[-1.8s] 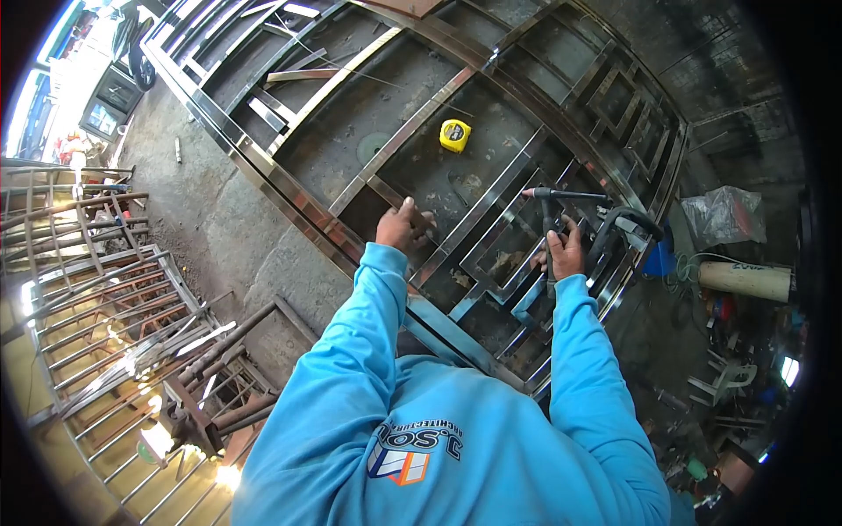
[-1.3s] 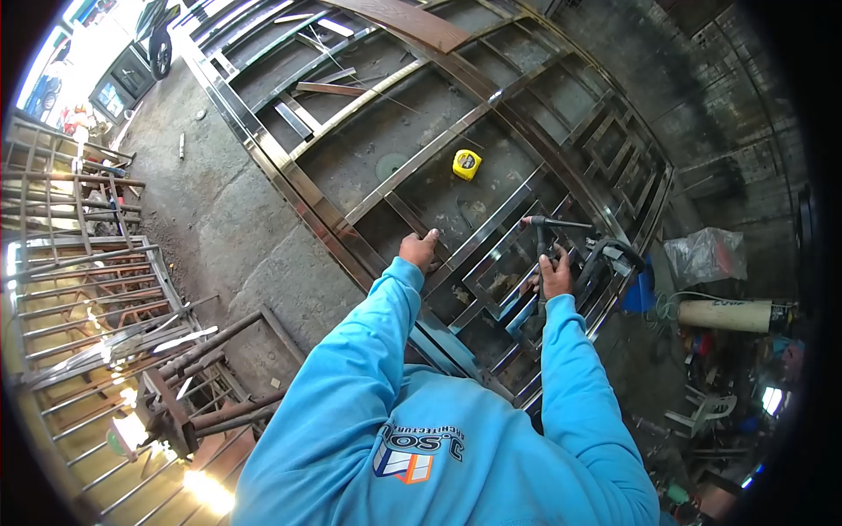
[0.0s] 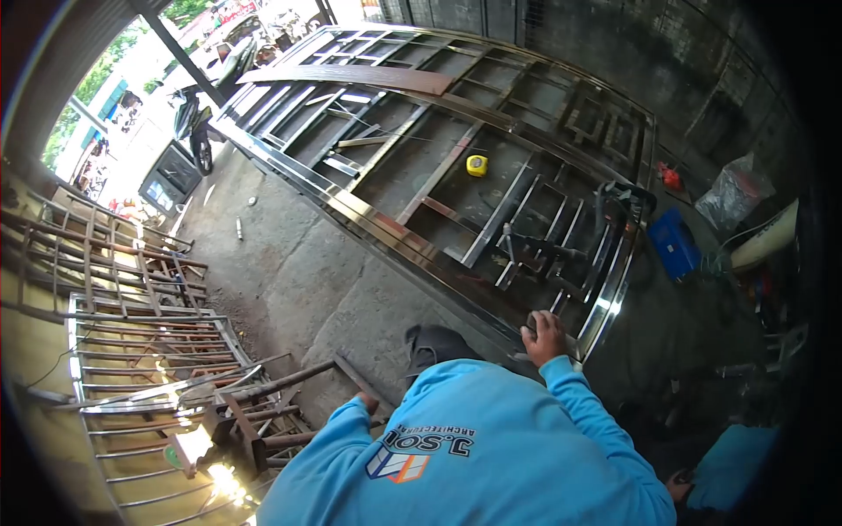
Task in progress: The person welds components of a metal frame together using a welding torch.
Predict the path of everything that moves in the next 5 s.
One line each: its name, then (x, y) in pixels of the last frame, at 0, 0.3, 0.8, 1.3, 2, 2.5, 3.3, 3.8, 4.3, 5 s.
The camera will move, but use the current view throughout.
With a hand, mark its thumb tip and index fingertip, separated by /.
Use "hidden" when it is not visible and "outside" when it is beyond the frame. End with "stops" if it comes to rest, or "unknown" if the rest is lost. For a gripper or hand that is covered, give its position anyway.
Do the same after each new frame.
short steel tube: (341, 167) (341, 167) (341, 167) (341, 167) (341, 167) (341, 167) (341, 167) (343, 172) (359, 165) (392, 185)
left hand: (376, 410)/(370, 409) (387, 319)/(382, 323) (310, 349)/(304, 355) (319, 332)/(319, 337) (351, 173)/(350, 167) (422, 221)/(430, 195) (426, 225)/(444, 208) (340, 166)/(341, 175) (359, 163)/(360, 166) (393, 180)/(395, 187)
right hand: (524, 331)/(534, 314) (527, 319)/(541, 307) (543, 301)/(551, 306) (535, 302)/(542, 307) (530, 303)/(538, 307) (530, 301)/(536, 303) (534, 305)/(536, 306) (536, 305)/(540, 309) (537, 309)/(540, 310) (537, 315)/(543, 314)

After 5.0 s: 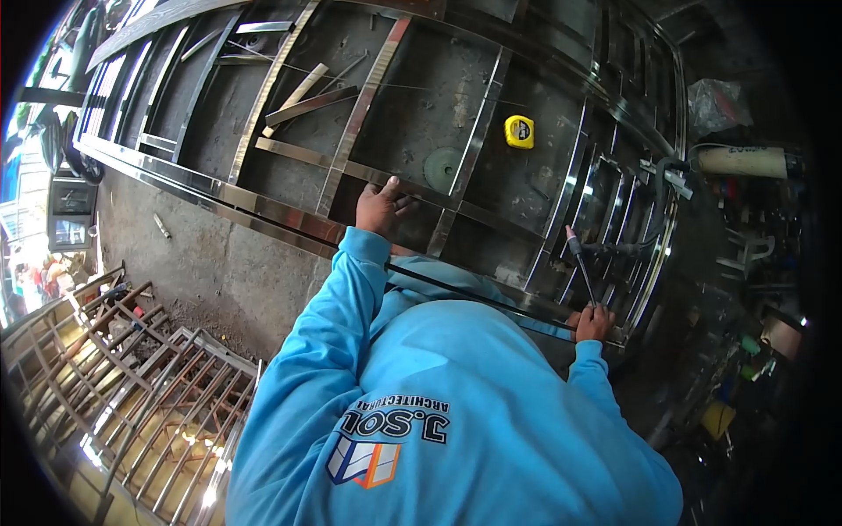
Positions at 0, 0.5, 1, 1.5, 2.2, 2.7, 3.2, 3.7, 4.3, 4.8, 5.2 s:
short steel tube: (396, 184) (395, 184) (395, 183) (305, 152) (278, 161) stops
short steel tube: (312, 105) (312, 105) (312, 105) (312, 105) (319, 102) (287, 117) (387, 180) (395, 183) (397, 183) (397, 183) (365, 167)
left hand: (395, 176)/(393, 178) (393, 175)/(391, 180) (395, 175)/(395, 178) (298, 144)/(304, 149) (287, 119)/(274, 105) (264, 137)/(268, 131) (395, 177)/(395, 176) (402, 177)/(404, 183) (402, 176)/(405, 183) (402, 177)/(405, 185) (370, 162)/(374, 167)

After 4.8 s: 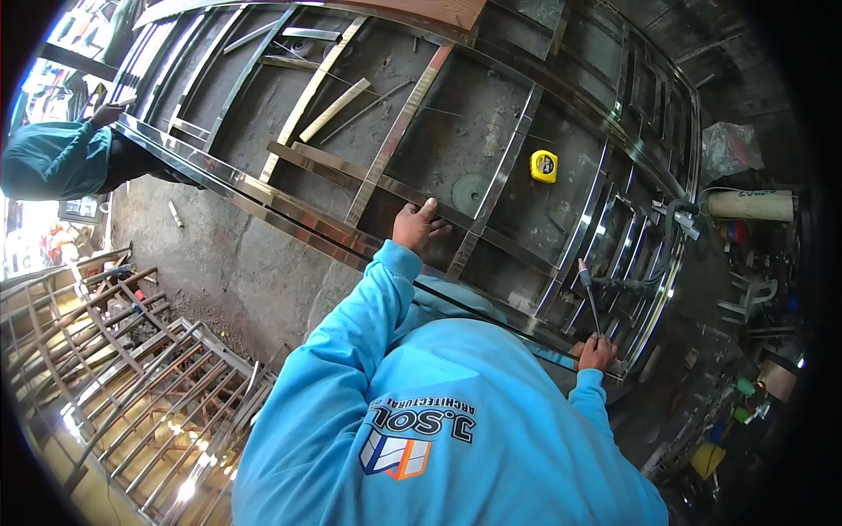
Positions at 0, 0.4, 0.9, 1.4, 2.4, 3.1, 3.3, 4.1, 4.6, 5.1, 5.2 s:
short steel tube: (425, 203) (398, 183) (401, 171) (545, 127) (554, 152) (557, 150) (576, 146) (430, 203) stops
left hand: (431, 198)/(432, 205) (405, 180)/(407, 185) (411, 168)/(408, 169) (567, 141)/(560, 142) (566, 147)/(563, 151) (570, 148)/(566, 153) (585, 144)/(581, 146) (436, 204)/(435, 204) stops
right hand: (594, 339)/(596, 338) (591, 339)/(594, 336) (592, 336)/(592, 338) (594, 335)/(595, 336) (591, 337)/(593, 336) (588, 340)/(591, 336) (586, 339)/(589, 337) (554, 382)/(555, 374) (457, 210)/(454, 197) stops

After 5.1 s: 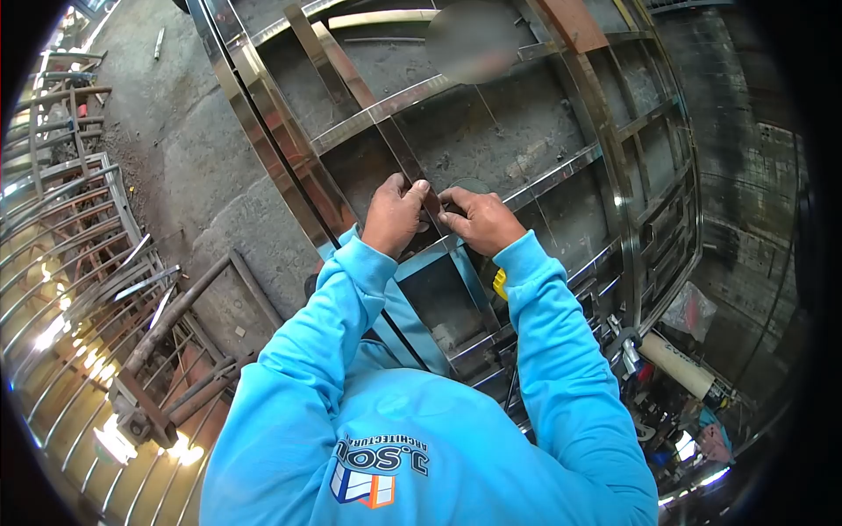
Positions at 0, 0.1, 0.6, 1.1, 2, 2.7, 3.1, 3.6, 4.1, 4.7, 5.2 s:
black TIG welding torch: (531, 363) (531, 363) (531, 363) (531, 363) (531, 363) (539, 364) (589, 255) (437, 122) (428, 144) (419, 134) (431, 127)

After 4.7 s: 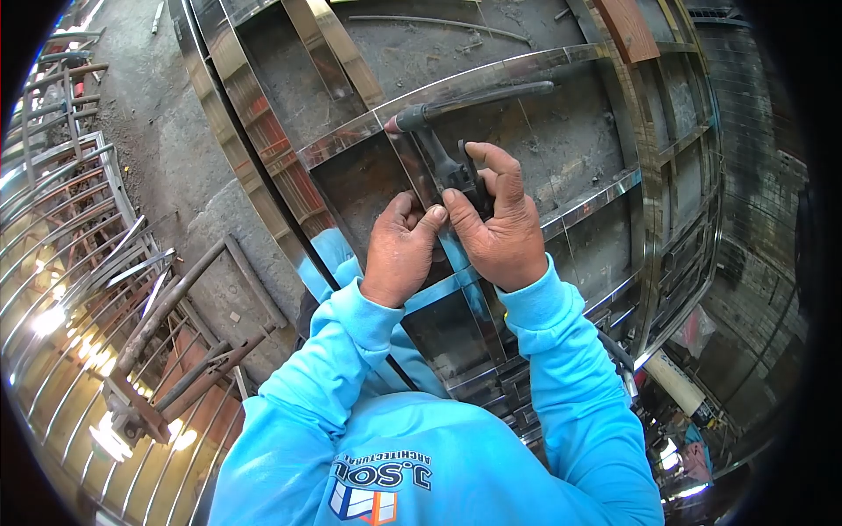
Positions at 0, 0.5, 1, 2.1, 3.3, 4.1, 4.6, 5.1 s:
black TIG welding torch: (441, 155) (458, 147) (455, 157) (442, 151) (438, 154) (480, 157) (538, 310) (531, 343)
short steel tube: (424, 192) (425, 191) (424, 191) (424, 191) (424, 194) (428, 196) (438, 208) (447, 222)
left hand: (442, 209)/(438, 202) (442, 210)/(440, 203) (440, 211)/(437, 201) (441, 209)/(438, 200) (441, 210)/(439, 203) (440, 212)/(435, 205) (442, 207)/(440, 203) (413, 245)/(462, 229)
right hand: (450, 197)/(471, 146) (463, 190)/(487, 137) (462, 197)/(487, 149) (454, 190)/(470, 136) (450, 191)/(457, 137) (487, 202)/(514, 145) (531, 348)/(563, 314) (519, 374)/(552, 351)

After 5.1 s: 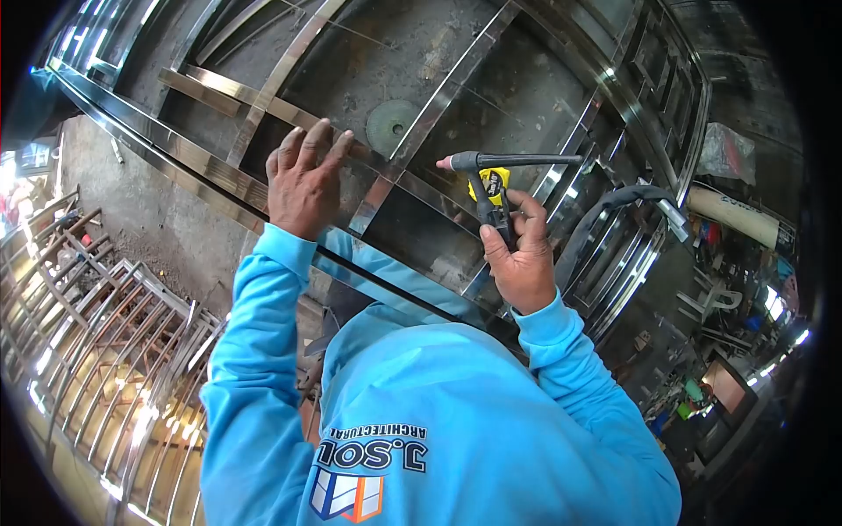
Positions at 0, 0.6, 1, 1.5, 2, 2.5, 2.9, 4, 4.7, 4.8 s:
black TIG welding torch: (483, 197) (439, 183) (432, 179) (426, 178) (423, 178) (422, 178) (425, 176) (562, 238) (573, 236) (585, 224)
right hand: (484, 232)/(508, 193) (445, 219)/(463, 179) (439, 218)/(453, 177) (434, 216)/(445, 173) (432, 216)/(441, 175) (432, 217)/(439, 175) (435, 216)/(447, 172) (546, 271)/(594, 239) (547, 286)/(630, 247) (557, 284)/(638, 238)

